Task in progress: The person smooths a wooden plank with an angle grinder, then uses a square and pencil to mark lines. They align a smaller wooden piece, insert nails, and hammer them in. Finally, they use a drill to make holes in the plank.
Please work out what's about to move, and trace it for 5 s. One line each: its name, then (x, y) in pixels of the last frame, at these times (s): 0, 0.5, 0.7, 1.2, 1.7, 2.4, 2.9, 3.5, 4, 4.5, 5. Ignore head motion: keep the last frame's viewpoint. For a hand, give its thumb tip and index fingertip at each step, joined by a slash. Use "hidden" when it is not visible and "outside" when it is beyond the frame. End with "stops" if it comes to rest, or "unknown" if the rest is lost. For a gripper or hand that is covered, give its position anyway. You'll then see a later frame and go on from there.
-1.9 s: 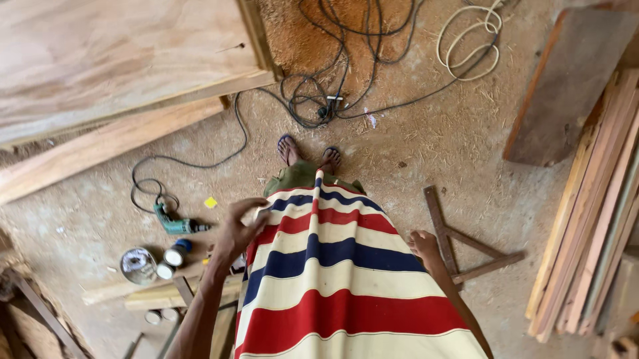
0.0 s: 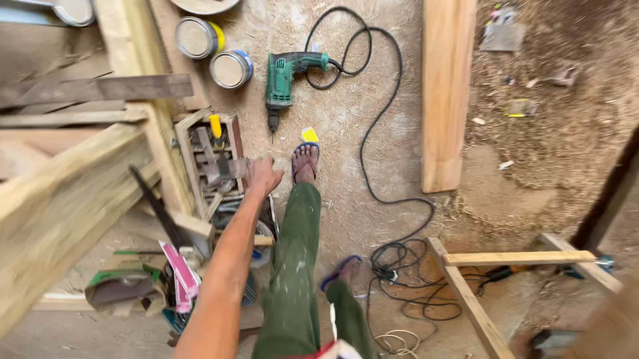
green corded electric drill: (284, 76) (281, 81) (292, 94) (395, 318) outside outside outside outside outside outside outside
left hand: (288, 167)/(271, 158) (300, 90)/(256, 68) (305, 107)/(279, 82) (387, 330)/(431, 317) outside outside outside outside outside outside outside

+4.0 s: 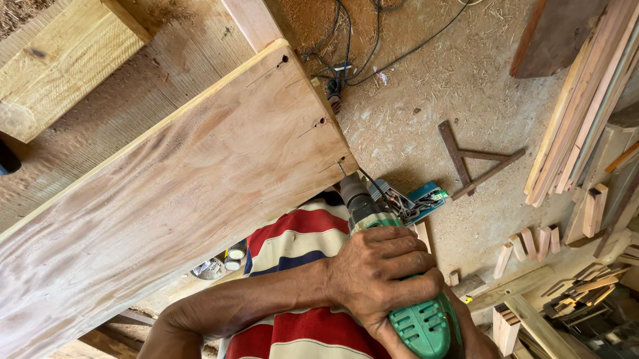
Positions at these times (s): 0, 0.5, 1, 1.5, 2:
green corded electric drill: (397, 274) (397, 272) (392, 262) (393, 260) (410, 276)
left hand: (423, 358)/(429, 281) outside/(430, 281) (423, 318)/(426, 266) (424, 316)/(429, 266) outside/(443, 286)
right hand: (405, 335)/(416, 275) (416, 335)/(431, 274) (406, 325)/(419, 258) (410, 338)/(416, 260) (434, 329)/(453, 262)

